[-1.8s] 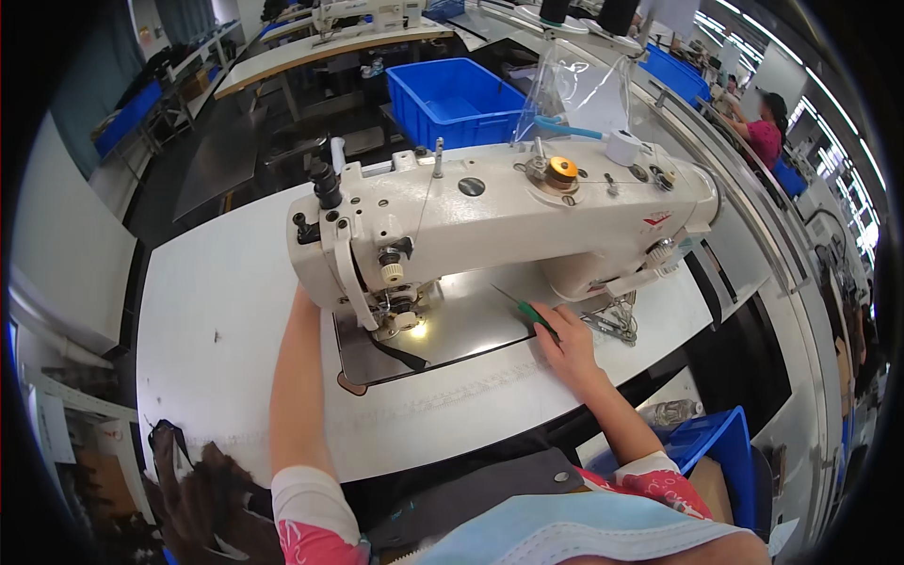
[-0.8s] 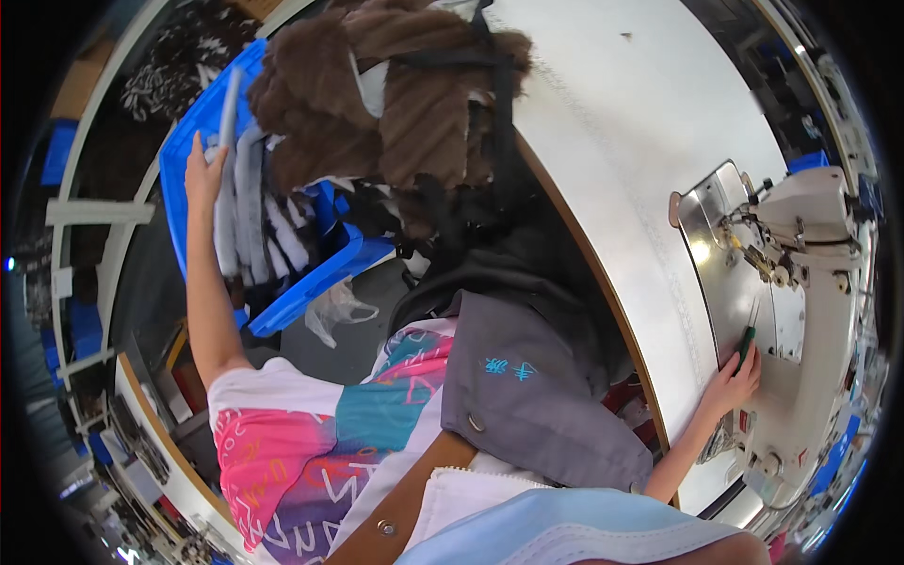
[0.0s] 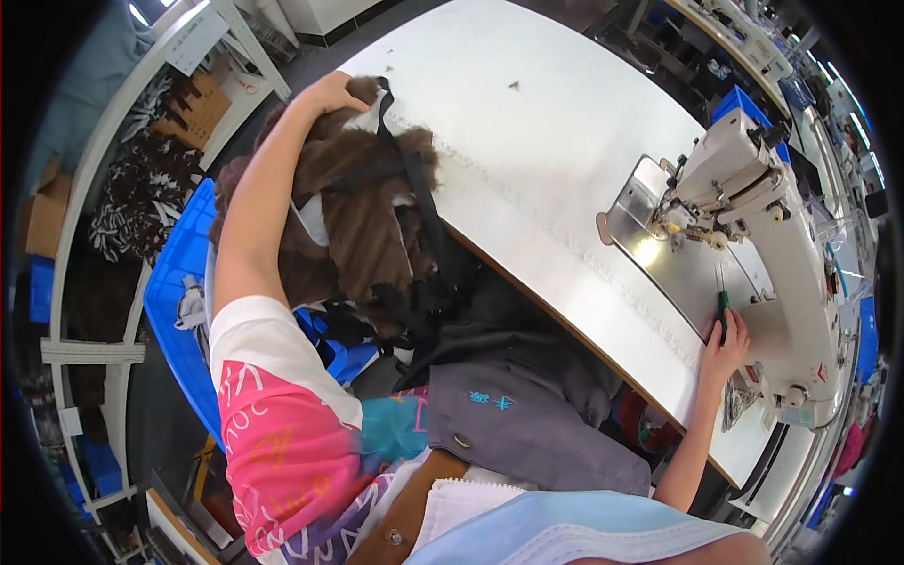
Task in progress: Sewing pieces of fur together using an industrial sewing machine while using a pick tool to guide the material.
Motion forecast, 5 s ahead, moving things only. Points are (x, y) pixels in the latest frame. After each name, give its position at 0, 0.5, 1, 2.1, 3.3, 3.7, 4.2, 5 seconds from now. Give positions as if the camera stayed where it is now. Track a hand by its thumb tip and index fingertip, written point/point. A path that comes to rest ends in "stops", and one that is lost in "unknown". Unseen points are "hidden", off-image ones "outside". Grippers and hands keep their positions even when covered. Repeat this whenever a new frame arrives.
narrow sewn gray-backed fur strip: (199, 308) (201, 335) hidden hidden hidden hidden hidden hidden
brown fur piece with white backing and black strap: (374, 184) (554, 179) (647, 276) (669, 411) (606, 322) (606, 302) (583, 311) (590, 340)
left hand: (363, 107)/(355, 84) (698, 229)/(718, 193) (561, 258)/(574, 255) (733, 406)/(759, 373) (621, 273)/(615, 277) (605, 267)/(606, 272) (590, 261)/(584, 275) (576, 309)/(601, 312)
right hand: (723, 324)/(731, 309) (610, 240)/(621, 198) (702, 340)/(701, 313) (689, 425)/(701, 401) (623, 328)/(619, 318) (569, 338)/(608, 308) (568, 347)/(582, 321) (590, 348)/(603, 348)

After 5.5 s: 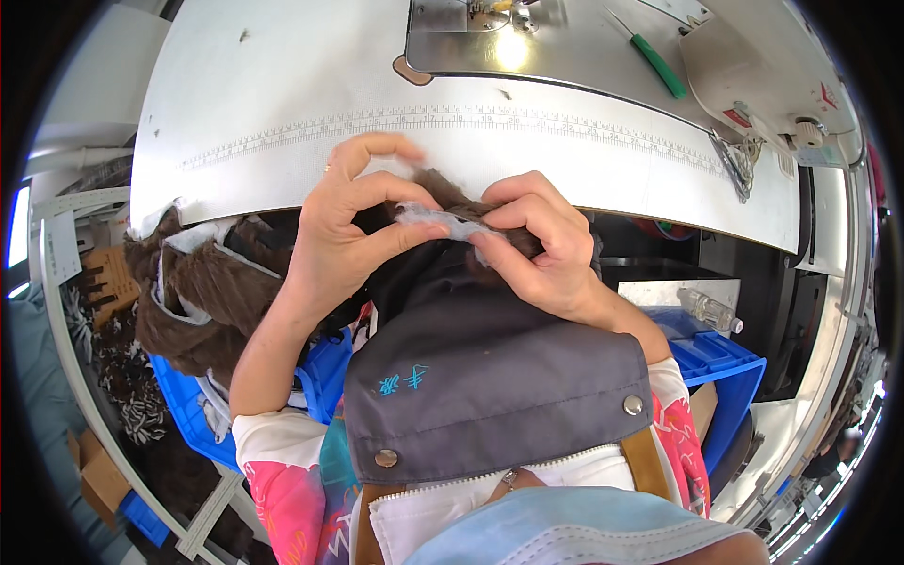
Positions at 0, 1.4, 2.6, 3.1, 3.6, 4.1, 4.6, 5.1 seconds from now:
brown fur piece with white backing and black strap: (455, 223) (468, 239) (456, 229) (424, 149) (441, 123) (444, 115) stops
left hand: (431, 226)/(427, 201) (433, 217)/(448, 195) (414, 188)/(405, 152) (463, 44)/(476, 33) (433, 52)/(460, 28) (424, 40)/(459, 17) (437, 30)/(460, 14) (441, 22)/(459, 12)
right hand: (476, 234)/(492, 224) (484, 244)/(507, 236) (471, 221)/(449, 167) (487, 91)/(477, 80) (492, 73)/(484, 60) (490, 60)/(482, 48) (497, 57)/(494, 48) (497, 60)/(494, 54)

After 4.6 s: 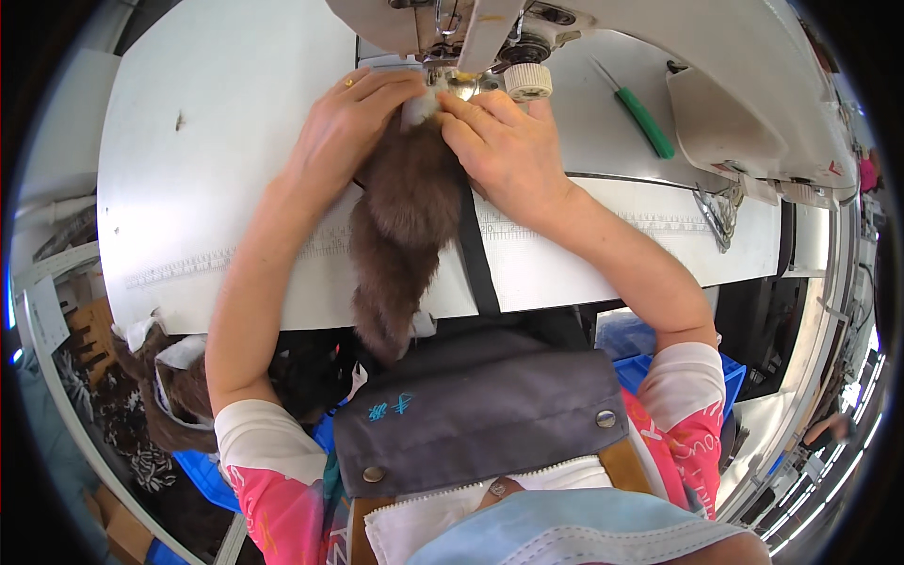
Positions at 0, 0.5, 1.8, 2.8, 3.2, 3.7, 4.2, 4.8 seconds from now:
green-handled pick tool: (640, 117) (640, 117) (640, 117) (640, 117) (640, 117) (640, 117) (582, 153) (456, 220)
brown fur piece with white backing and black strap: (404, 219) (404, 218) (428, 349) (442, 333) (442, 328) (435, 306) (434, 289) (434, 288)
left hand: (389, 107)/(414, 85) (392, 96)/(412, 82) (448, 408)/(458, 397) (454, 380)/(413, 385) (453, 179)/(447, 139) (441, 193)/(444, 141) (425, 204)/(436, 158) (424, 201)/(440, 155)
right hand: (460, 139)/(456, 130) (460, 142)/(457, 136) (420, 162)/(403, 178) (434, 310)/(420, 326) (466, 317)/(484, 326) (449, 328)/(469, 329) (586, 177)/(599, 163) (468, 244)/(467, 180)

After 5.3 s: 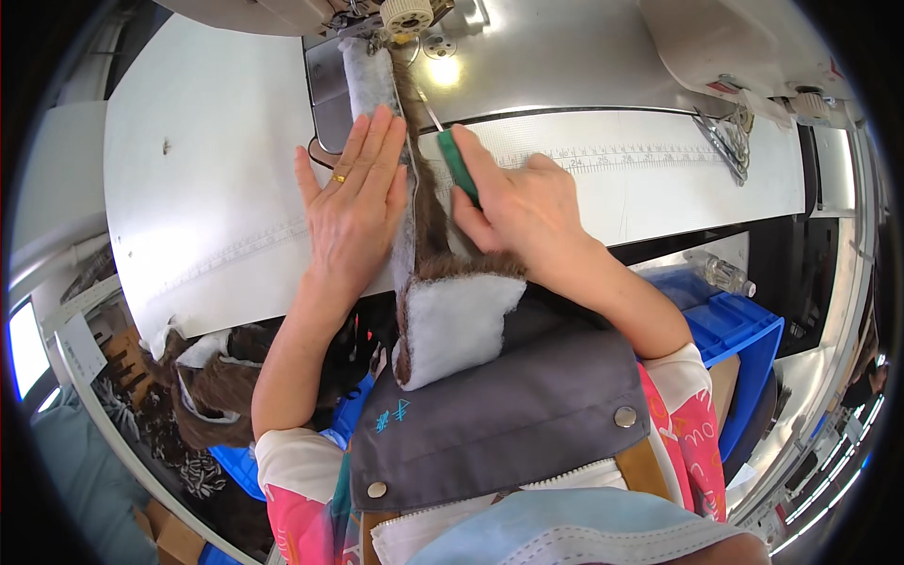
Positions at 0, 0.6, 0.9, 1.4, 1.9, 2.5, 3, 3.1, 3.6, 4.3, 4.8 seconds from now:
green-handled pick tool: (452, 155) (479, 154) (423, 123) (464, 162) (430, 121) (451, 223) (452, 205) (451, 192) (474, 180) (449, 223) (442, 163)
brown fur piece with white backing and black strap: (420, 251) (419, 246) (421, 245) (419, 244) (420, 245) (420, 250) (417, 238) (417, 235) (396, 218) (411, 215) (407, 206)
left hand: (391, 168)/(400, 120) (391, 172)/(398, 127) (393, 172)/(399, 126) (391, 174)/(396, 125) (391, 172)/(398, 124) (393, 174)/(403, 132) (397, 171)/(398, 135) (397, 160)/(397, 123) (383, 127)/(384, 97) (400, 172)/(401, 137) (392, 123)/(394, 93)
right hand: (469, 192)/(462, 131) (483, 192)/(475, 126) (430, 151)/(441, 105) (475, 189)/(444, 142) (443, 151)/(439, 99) (484, 251)/(446, 191) (485, 234)/(446, 174) (482, 218)/(444, 159) (483, 210)/(469, 149) (468, 236)/(438, 179) (462, 180)/(431, 131)

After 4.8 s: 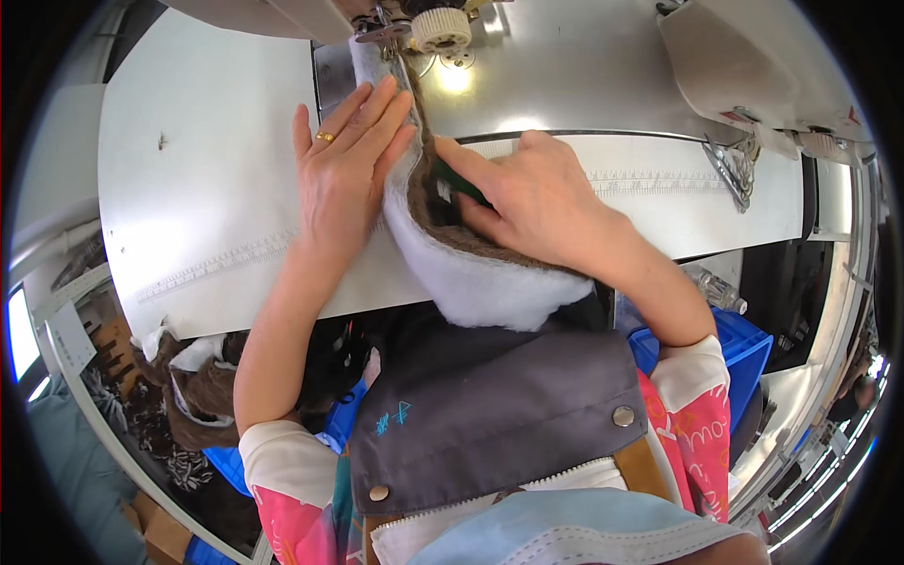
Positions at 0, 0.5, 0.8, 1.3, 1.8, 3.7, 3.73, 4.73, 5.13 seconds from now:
green-handled pick tool: (451, 177) (433, 252) (504, 246) (447, 247) (439, 125) (434, 312) (422, 326) (423, 181) (453, 240)
brown fur piece with white backing and black strap: (412, 219) (405, 238) (400, 241) (410, 244) (415, 236) (404, 240) (405, 235) (389, 239) (395, 243)
left hand: (401, 131)/(406, 100) (399, 167)/(403, 136) (392, 181)/(402, 150) (402, 179)/(408, 150) (408, 184)/(410, 154) (421, 217)/(400, 220) (428, 216)/(401, 221) (401, 320)/(424, 316) (331, 253)/(352, 308)
right hand: (471, 195)/(442, 143) (473, 294)/(441, 236) (504, 291)/(487, 226) (481, 270)/(453, 211) (445, 161)/(453, 112) (449, 305)/(437, 295) (432, 321)/(424, 311) (387, 213)/(399, 221) (413, 273)/(426, 285)

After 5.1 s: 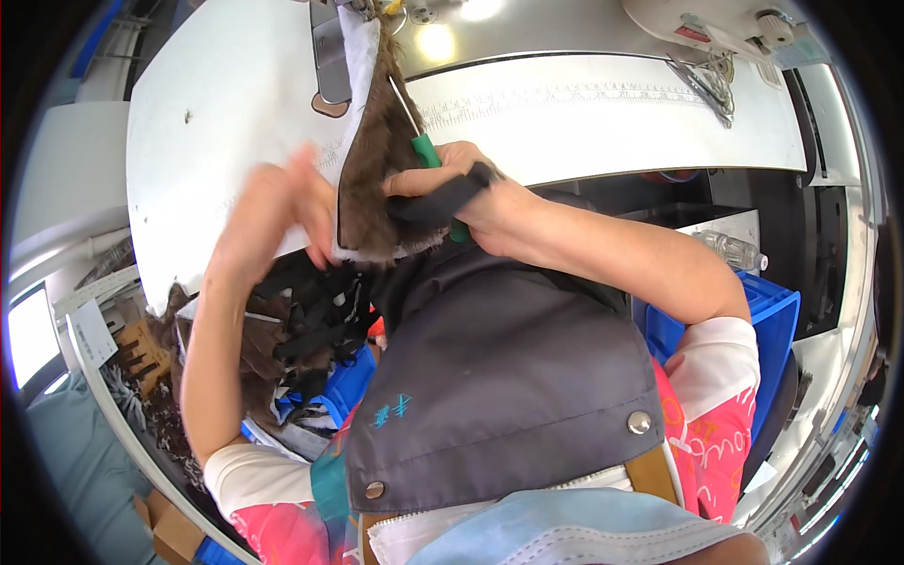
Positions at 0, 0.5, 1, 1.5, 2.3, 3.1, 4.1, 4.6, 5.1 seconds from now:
green-handled pick tool: (425, 151) (426, 188) (491, 251) (493, 88) (455, 200) (424, 123) (450, 51) (437, 42) (459, 105)
brown fur piece with white backing and black strap: (373, 155) (383, 149) (400, 159) (396, 140) (386, 138) (390, 127) (396, 113) (391, 94) (385, 92)
left hand: (312, 150)/(334, 217) (399, 142)/(391, 101) (402, 155)/(398, 120) (401, 165)/(401, 128) (392, 175)/(393, 135) (398, 174)/(399, 133) (407, 158)/(402, 117) (387, 103)/(391, 66) (392, 115)/(388, 98)
right hand: (391, 184)/(403, 195) (399, 212)/(402, 213) (439, 259)/(438, 242) (513, 115)/(508, 79) (479, 216)/(446, 162) (434, 136)/(418, 100) (471, 62)/(441, 39) (452, 52)/(427, 33) (457, 126)/(445, 82)

